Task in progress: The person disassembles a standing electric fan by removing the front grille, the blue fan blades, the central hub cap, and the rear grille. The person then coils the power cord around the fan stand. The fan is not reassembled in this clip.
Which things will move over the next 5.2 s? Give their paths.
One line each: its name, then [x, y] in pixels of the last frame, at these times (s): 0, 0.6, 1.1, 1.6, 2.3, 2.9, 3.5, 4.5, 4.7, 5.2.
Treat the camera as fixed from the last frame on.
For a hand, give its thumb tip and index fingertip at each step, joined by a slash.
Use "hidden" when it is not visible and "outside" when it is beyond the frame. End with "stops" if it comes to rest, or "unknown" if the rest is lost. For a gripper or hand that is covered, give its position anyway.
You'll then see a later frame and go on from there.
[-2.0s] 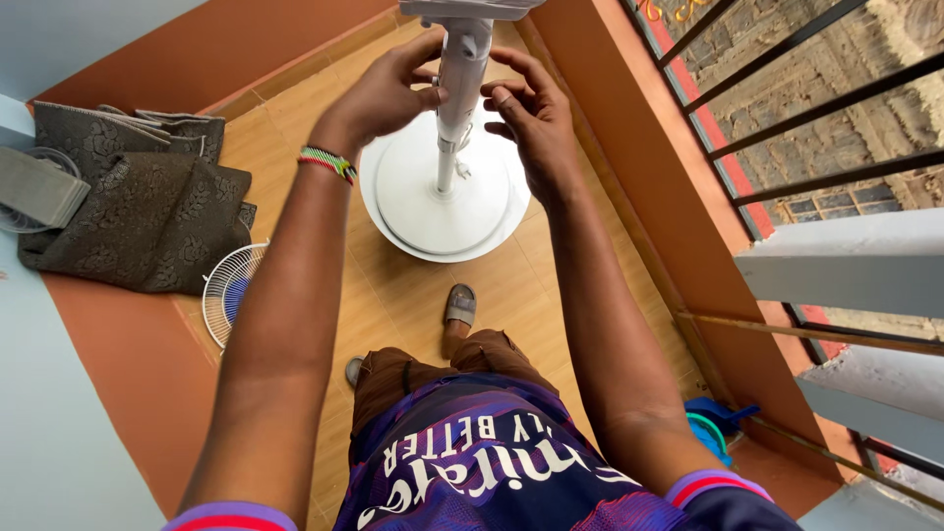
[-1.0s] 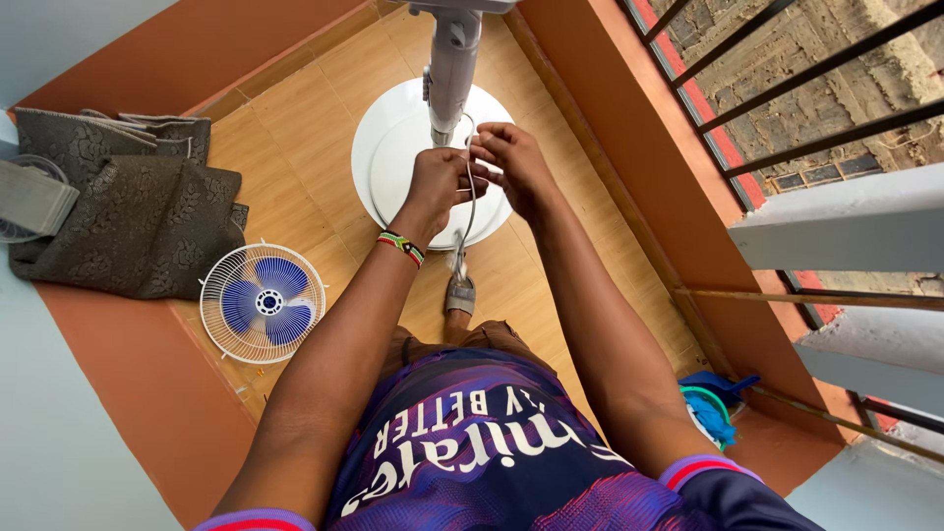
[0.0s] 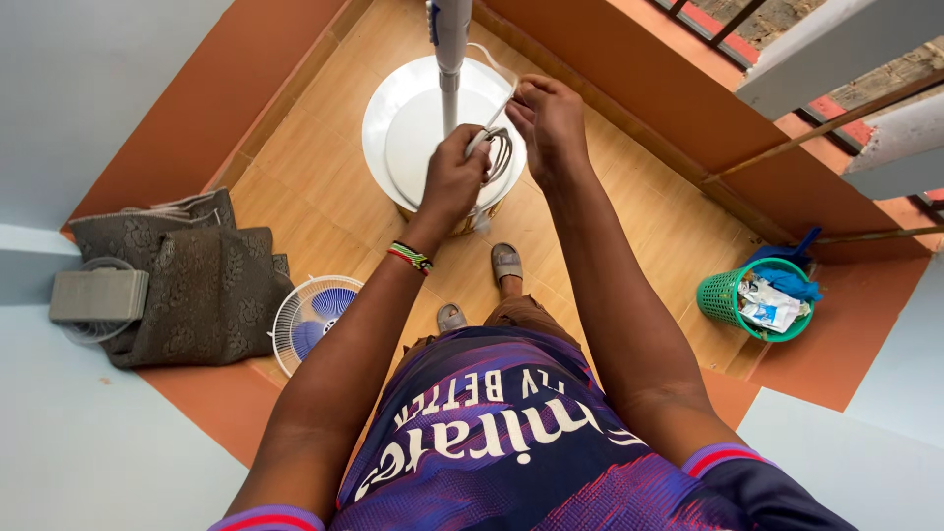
white power cord with plug: [494, 149] [518, 126] [531, 119] [528, 109] [521, 106] [522, 109] [523, 125] [515, 120] [513, 125] [517, 143]
left hand: [489, 142]/[493, 143] [516, 115]/[525, 114] [515, 100]/[517, 131] [522, 101]/[514, 131] [528, 108]/[515, 125] [527, 116]/[519, 137] [519, 109]/[511, 138] [511, 112]/[514, 143] [492, 103]/[510, 136] [504, 84]/[512, 132]
right hand: [530, 81]/[522, 79] [524, 116]/[523, 123] [561, 100]/[544, 127] [546, 122]/[553, 123] [539, 126]/[543, 148] [532, 134]/[535, 146] [547, 111]/[539, 130] [526, 139]/[533, 138] [529, 143]/[538, 134] [518, 115]/[524, 109]

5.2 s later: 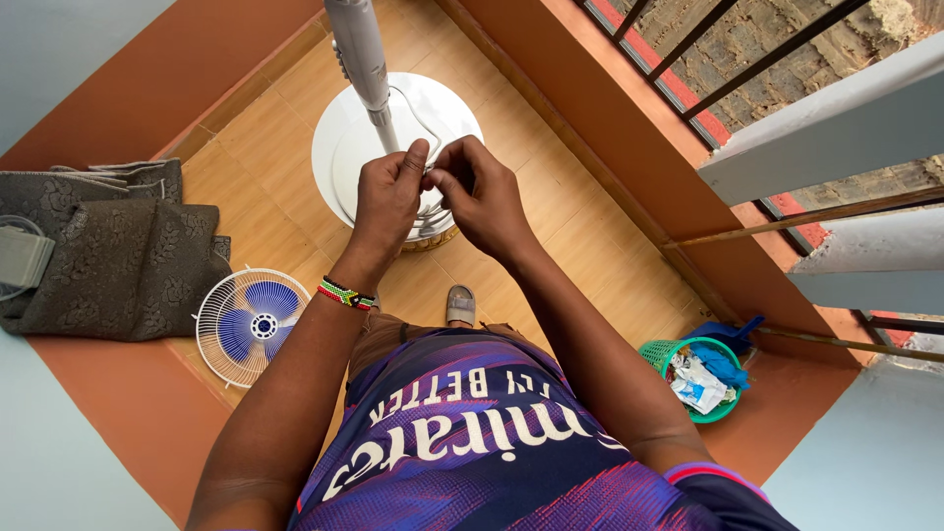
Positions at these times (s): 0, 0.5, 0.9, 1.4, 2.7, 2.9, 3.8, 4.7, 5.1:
white power cord with plug: [431, 199] [436, 192] [436, 190] [421, 171] [432, 181] [435, 179] [416, 156] [423, 160] [413, 175]
left hand: [421, 141]/[432, 185] [449, 198]/[441, 207] [425, 179]/[438, 193] [379, 157]/[419, 155] [400, 152]/[414, 173] [403, 150]/[417, 175] [383, 126]/[397, 143] [414, 158]/[432, 141] [399, 151]/[409, 155]
right hand: [432, 174]/[441, 167] [440, 167]/[448, 159] [463, 137]/[470, 138] [465, 166]/[462, 163] [440, 176]/[426, 180] [460, 175]/[444, 191] [446, 220]/[437, 214] [442, 196]/[462, 212] [459, 171]/[467, 163]

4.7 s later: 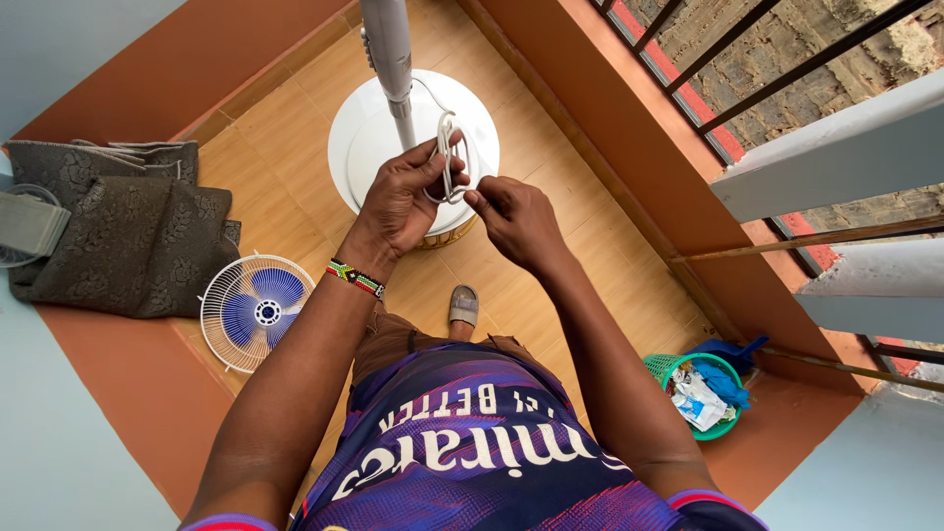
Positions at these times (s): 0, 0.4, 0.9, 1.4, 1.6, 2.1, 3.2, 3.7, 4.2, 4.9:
white power cord with plug: [450, 158] [438, 173] [459, 162] [463, 163] [461, 157] [458, 160] [472, 151] [446, 156] [431, 145] [435, 122]
left hand: [442, 155]/[459, 141] [427, 148]/[436, 152] [466, 142]/[464, 145] [459, 137]/[454, 143] [445, 128]/[458, 154] [466, 202]/[466, 204] [462, 159]/[471, 176] [400, 149]/[416, 156] [388, 133]/[403, 135] [445, 132]/[445, 102]
right hand: [467, 195]/[484, 211] [486, 170]/[494, 164] [483, 186]/[473, 207] [510, 158]/[504, 185] [508, 156]/[503, 190] [505, 93]/[502, 132] [468, 187]/[483, 182] [504, 173]/[502, 193] [643, 142]/[601, 153] [468, 182]/[470, 189]

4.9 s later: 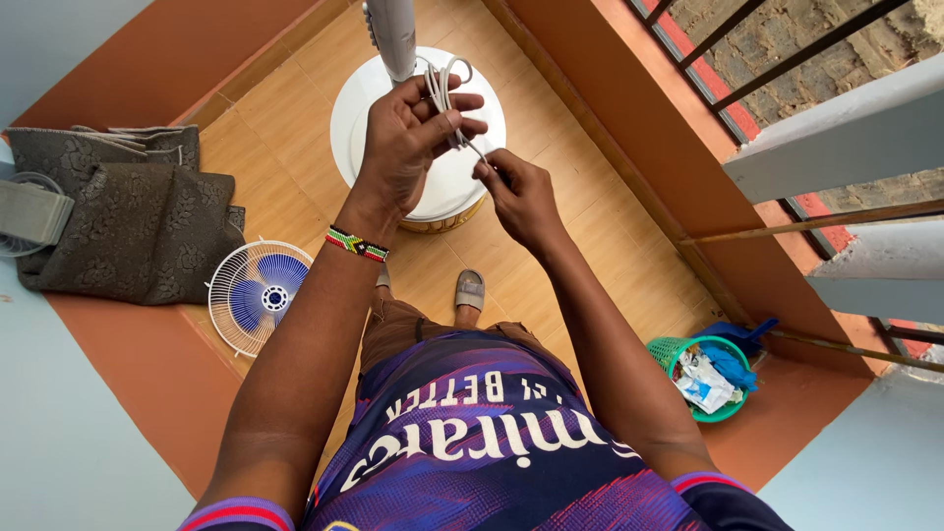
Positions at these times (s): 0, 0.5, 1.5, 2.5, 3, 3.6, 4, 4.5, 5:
white power cord with plug: [445, 103] [472, 124] [487, 138] [450, 146] [491, 185] [437, 93] [464, 133] [433, 122] [437, 139]
left hand: [458, 114]/[457, 82] [479, 160]/[485, 151] [487, 164]/[490, 160] [473, 211]/[464, 209] [469, 144]/[478, 162] [419, 53]/[450, 39] [441, 147]/[439, 160] [473, 159]/[455, 175] [425, 98]/[454, 130]
right hand: [480, 167]/[481, 174] [508, 129]/[512, 120] [525, 73]/[497, 61] [551, 12]/[534, 62] [407, 76]/[417, 95] [472, 176]/[483, 204] [544, 56]/[562, 107] outside/[483, 34] [470, 156]/[469, 177]

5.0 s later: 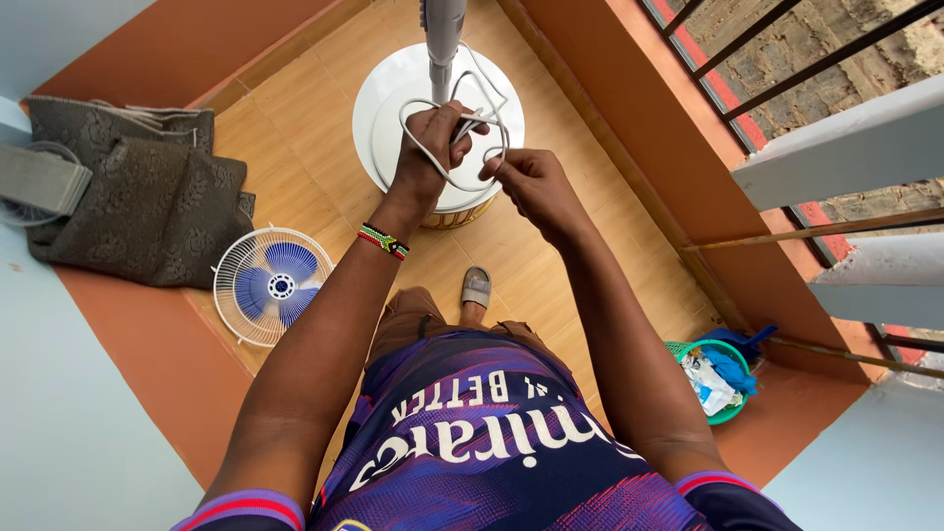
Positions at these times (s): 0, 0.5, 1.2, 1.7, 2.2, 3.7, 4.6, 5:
white power cord with plug: [460, 145] [469, 135] [373, 199] [527, 118] [520, 135] [587, 121] [627, 133] [625, 177]
left hand: [452, 103]/[479, 137] [459, 100]/[471, 139] [525, 170]/[533, 177] [516, 138]/[534, 136] [516, 99]/[536, 72] [578, 168]/[583, 173] [565, 183]/[570, 194] [581, 207]/[582, 221]
right hand: [492, 164]/[488, 184] [509, 139]/[512, 163] [374, 189]/[394, 194] [505, 140]/[506, 144] [527, 170]/[522, 162] [593, 120]/[576, 140] [608, 151]/[588, 158] [693, 126]/[669, 140]

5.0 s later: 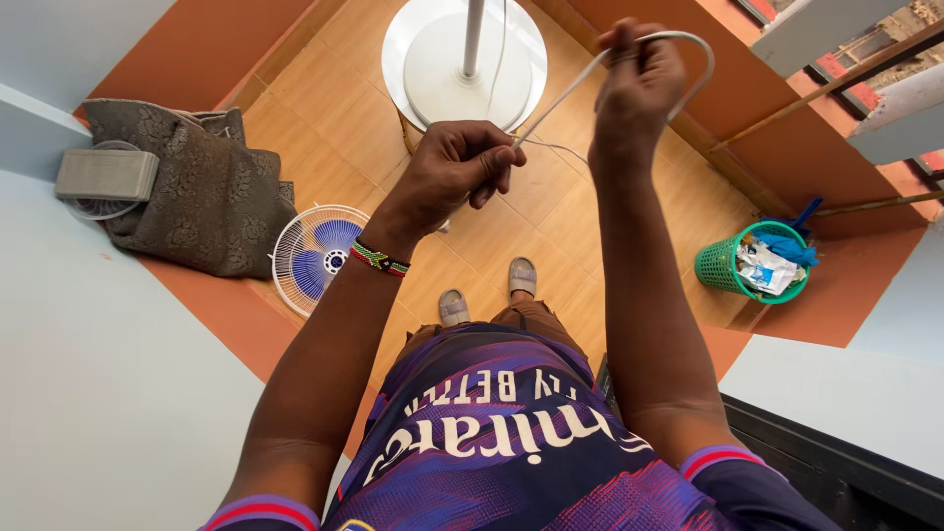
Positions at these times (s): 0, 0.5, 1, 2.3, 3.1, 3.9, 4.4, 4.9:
white power cord with plug: [558, 103] [515, 47] [550, 129] [547, 133] [460, 121] [464, 80] [495, 109] [497, 82]
left hand: [510, 150]/[518, 164] [511, 137]/[519, 152] [526, 193]/[542, 145] [516, 197]/[537, 160] [452, 23]/[468, 30] [451, 19]/[461, 38] [472, 14]/[489, 29] [503, 111]/[518, 131]
right hand: [626, 23]/[606, 46] [567, 58]/[543, 84] [620, 45]/[592, 64] [584, 46]/[567, 70] [473, 206]/[469, 201] [492, 128]/[492, 120] [502, 164]/[502, 185] [527, 72]/[502, 91]

